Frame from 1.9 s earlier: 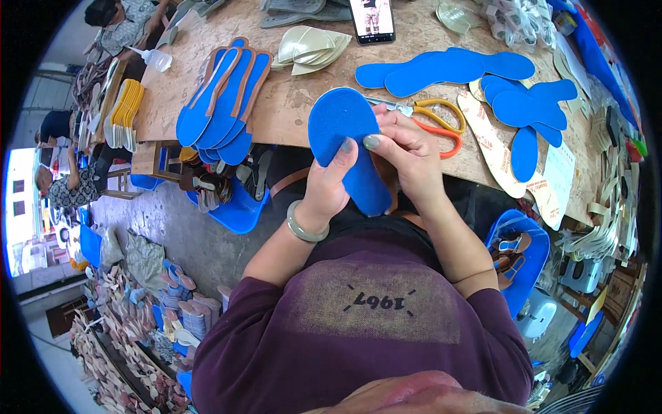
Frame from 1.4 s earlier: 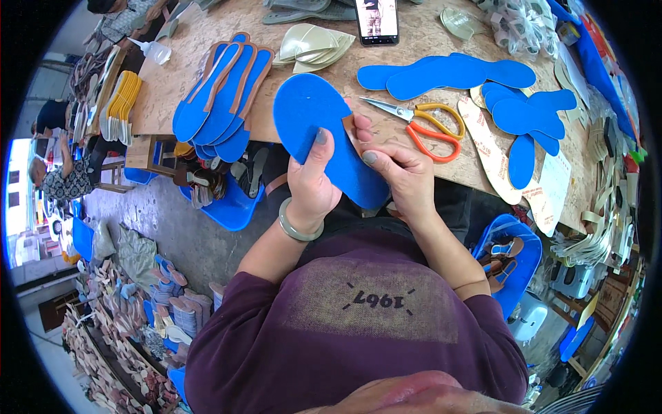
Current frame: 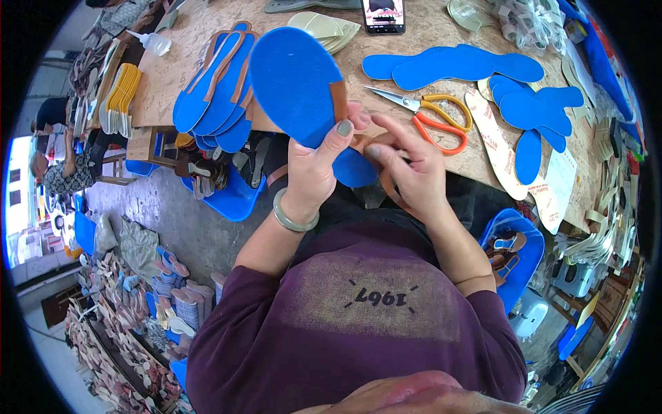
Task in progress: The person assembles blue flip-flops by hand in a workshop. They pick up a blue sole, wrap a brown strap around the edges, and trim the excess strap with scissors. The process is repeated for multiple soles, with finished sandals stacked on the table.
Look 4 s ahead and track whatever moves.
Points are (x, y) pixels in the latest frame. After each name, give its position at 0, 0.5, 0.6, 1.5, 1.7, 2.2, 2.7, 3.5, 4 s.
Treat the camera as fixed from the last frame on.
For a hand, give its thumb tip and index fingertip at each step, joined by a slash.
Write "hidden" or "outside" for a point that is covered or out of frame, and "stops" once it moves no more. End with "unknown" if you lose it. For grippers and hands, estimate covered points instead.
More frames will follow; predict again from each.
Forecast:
blue insole: (312, 107) (271, 134) (268, 137) (264, 127) (289, 124) (323, 137) (354, 151) (349, 141) (289, 129)
long brown edging strap: (367, 145) (358, 155) (359, 158) (355, 163) (354, 160) (421, 201) (425, 174) (365, 120) (282, 94)
left hand: (347, 126)/(353, 109) (312, 146)/(324, 119) (311, 151)/(325, 122) (297, 137)/(317, 120) (338, 148)/(349, 127) (357, 144)/(353, 137) (391, 124)/(397, 117) (326, 86)/(353, 89) (273, 75)/(252, 54)
right hand: (368, 154)/(370, 115) (366, 174)/(363, 159) (365, 175)/(362, 163) (362, 171)/(359, 162) (371, 171)/(375, 163) (367, 139)/(361, 127) (412, 91)/(416, 81) (370, 124)/(366, 115) (295, 100)/(291, 88)

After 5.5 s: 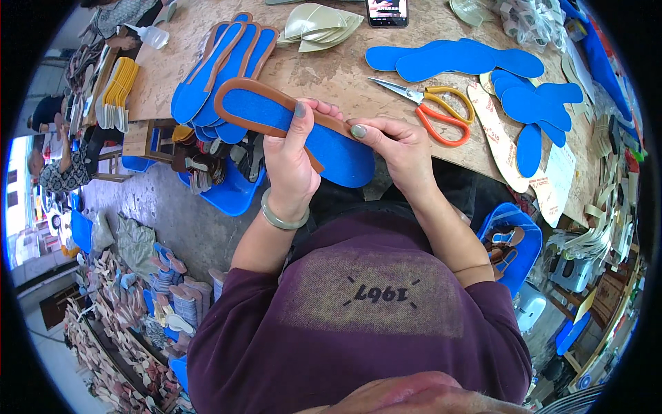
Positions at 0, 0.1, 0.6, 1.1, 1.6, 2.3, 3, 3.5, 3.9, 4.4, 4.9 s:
blue insole: (300, 132) (296, 133) (299, 126) (191, 159) (294, 104) (322, 92) (340, 124) (390, 198) (333, 102) (349, 103) (314, 99)
long brown edging strap: (346, 128) (345, 130) (336, 124) (236, 138) (385, 173) (398, 175) (398, 172) (308, 161) (308, 161) (308, 161) hidden
orange and yellow scissors: (426, 101) (426, 101) (426, 101) (426, 101) (426, 101) (426, 102) (428, 198) (417, 199) (436, 142) (444, 103) (444, 103)
left hand: (299, 104)/(316, 106) (295, 105)/(313, 106) (322, 112)/(327, 108) (228, 143)/(237, 129) (314, 101)/(324, 91) (346, 92)/(349, 82) (376, 117)/(379, 109) (391, 165)/(391, 144) (361, 100)/(366, 97) (374, 107)/(384, 101) (329, 104)/(330, 103)
right hand: (357, 131)/(351, 126) (355, 133)/(349, 127) (337, 135)/(339, 131) (248, 144)/(242, 137) (354, 95)/(341, 83) (444, 117)/(439, 84) (436, 265)/(418, 176) (398, 229)/(413, 184) (430, 160)/(441, 130) (388, 116)/(382, 116) (352, 146)/(343, 139)

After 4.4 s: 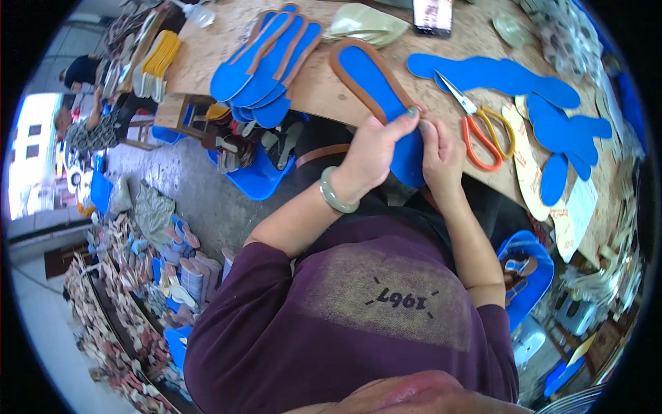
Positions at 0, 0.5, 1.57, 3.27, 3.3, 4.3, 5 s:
blue insole: (385, 106) (350, 97) (273, 71) stops
long brown edging strap: (323, 152) hidden (362, 151) (451, 188) (451, 190) (467, 165) (467, 165)
blue insole: (486, 75) (486, 75) (486, 75) (486, 75) (486, 75) (487, 73) (495, 62)
left hand: (409, 113)/(418, 108) (365, 104)/(367, 103) (272, 65)/(291, 46) (405, 236)/(421, 230) (404, 238)/(423, 231) (407, 230)/(410, 233) (421, 91)/(422, 71)
right hand: (421, 123)/(415, 123) (382, 148)/(375, 140) (427, 211)/(426, 195) (498, 146)/(488, 132) (497, 146)/(487, 132) (455, 87)/(463, 75) (475, 60)/(481, 68)

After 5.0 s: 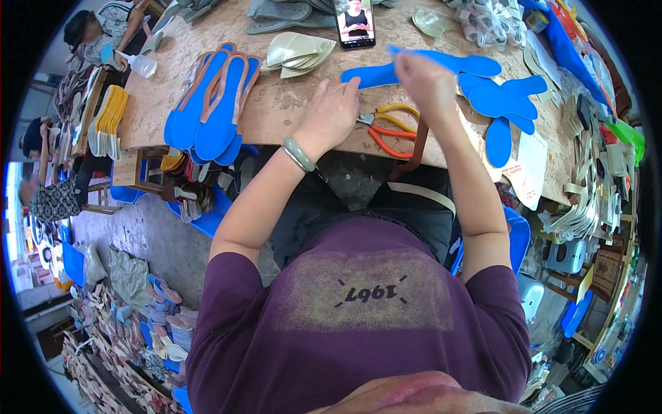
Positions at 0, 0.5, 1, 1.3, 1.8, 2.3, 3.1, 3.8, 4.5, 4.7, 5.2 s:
long brown edging strap: (418, 151) (418, 151) (418, 151) (418, 151) (379, 153) (389, 139) (377, 140) (378, 145) (364, 131) (358, 133) (342, 133)
blue insole: (463, 64) (414, 85) (434, 53) (401, 54) (339, 142) (346, 130) (347, 126) (345, 128) (337, 121) (325, 121) (316, 124)
blue insole: (419, 57) (384, 118) (458, 43) (468, 75) (466, 81) stops
left hand: (357, 100)/(355, 82) (392, 93)/(404, 85) (422, 68)/(428, 44) (409, 62)/(412, 46) (321, 112)/(333, 105) (325, 98)/(334, 90) (328, 102)/(335, 95) (333, 111)/(336, 95) (330, 105)/(350, 88) (319, 106)/(344, 92) (315, 118)/(340, 101)
right hand: (400, 60)/(407, 66) (374, 158)/(371, 142) (433, 89)/(439, 70) (463, 79)/(455, 76) (375, 129)/(366, 121) (386, 106)/(380, 101) (380, 112)/(373, 108) (378, 116)/(373, 115) (358, 121)/(351, 107) (364, 125)/(360, 112) (347, 142)/(342, 131)

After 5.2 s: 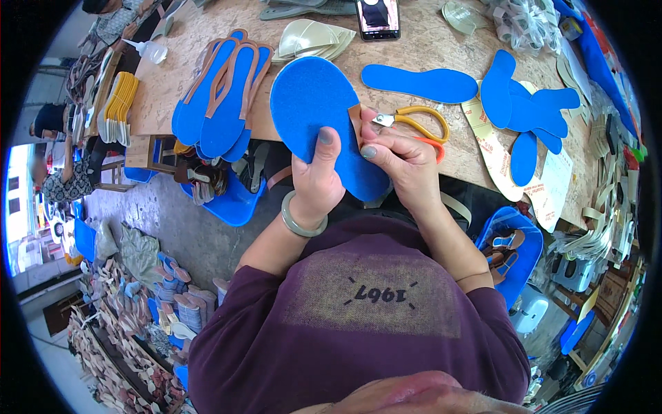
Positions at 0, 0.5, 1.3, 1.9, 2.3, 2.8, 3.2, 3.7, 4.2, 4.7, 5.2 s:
long brown edging strap: (359, 132) (378, 141) (355, 124) (350, 154) (352, 157) (345, 145) (346, 146) (346, 145) (427, 160) (412, 123) (377, 124)
blue insole: (329, 127) (350, 122) (304, 102) (261, 133) (264, 134) (274, 115) (265, 110) (262, 118) (362, 113) (352, 159) (344, 138)
left hand: (324, 128)/(355, 107) (345, 94)/(369, 80) (335, 112)/(334, 85) (299, 148)/(307, 103) (299, 150)/(312, 108) (301, 126)/(313, 97) (305, 126)/(322, 113) (340, 141)/(349, 128) (358, 127)/(361, 111) (381, 125)/(392, 118) (321, 80)/(353, 76)
right hand: (362, 151)/(358, 137) (367, 115)/(364, 128) (371, 128)/(373, 102) (365, 165)/(362, 149) (364, 168)/(361, 154) (353, 155)/(355, 147) (367, 154)/(362, 143) (363, 157)/(364, 147) (382, 101)/(372, 85) (416, 100)/(416, 81) (379, 121)/(375, 112)

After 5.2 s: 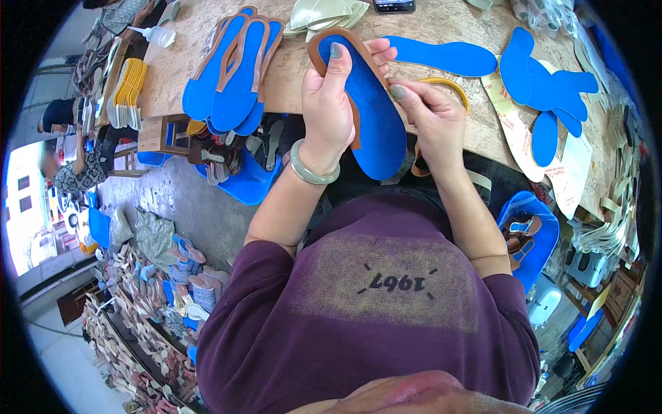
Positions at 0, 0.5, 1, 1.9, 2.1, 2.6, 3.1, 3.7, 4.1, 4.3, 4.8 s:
long brown edging strap: (395, 95) (377, 91) (379, 103) (385, 92) (381, 95) (430, 142) (425, 152) (435, 159) (463, 171) stops
orange and yellow scissors: (440, 90) (440, 90) (440, 90) (440, 90) (440, 90) (440, 90) (418, 103) (464, 187) (437, 195) (438, 191) (450, 97)
blue insole: (362, 106) (361, 107) (348, 111) (335, 93) (338, 86) (343, 96) (354, 101) (365, 125) (405, 194) (386, 163) (358, 109)
left hand: (336, 44)/(369, 42) (336, 52)/(359, 54) (341, 71)/(355, 66) (353, 67)/(368, 66) (362, 73)/(370, 68) (371, 99)/(380, 94) (378, 98)/(385, 94) (400, 128)/(401, 120) (412, 162)/(409, 145) (409, 146)/(407, 133) (382, 112)/(389, 108)
right hand: (398, 89)/(393, 80) (377, 93)/(372, 81) (387, 106)/(381, 100) (394, 92)/(387, 85) (387, 99)/(385, 92) (399, 93)/(387, 78) (442, 121)/(426, 81) (454, 243)/(456, 165) (416, 224)/(433, 177) (417, 215)/(436, 177) (450, 114)/(451, 93)

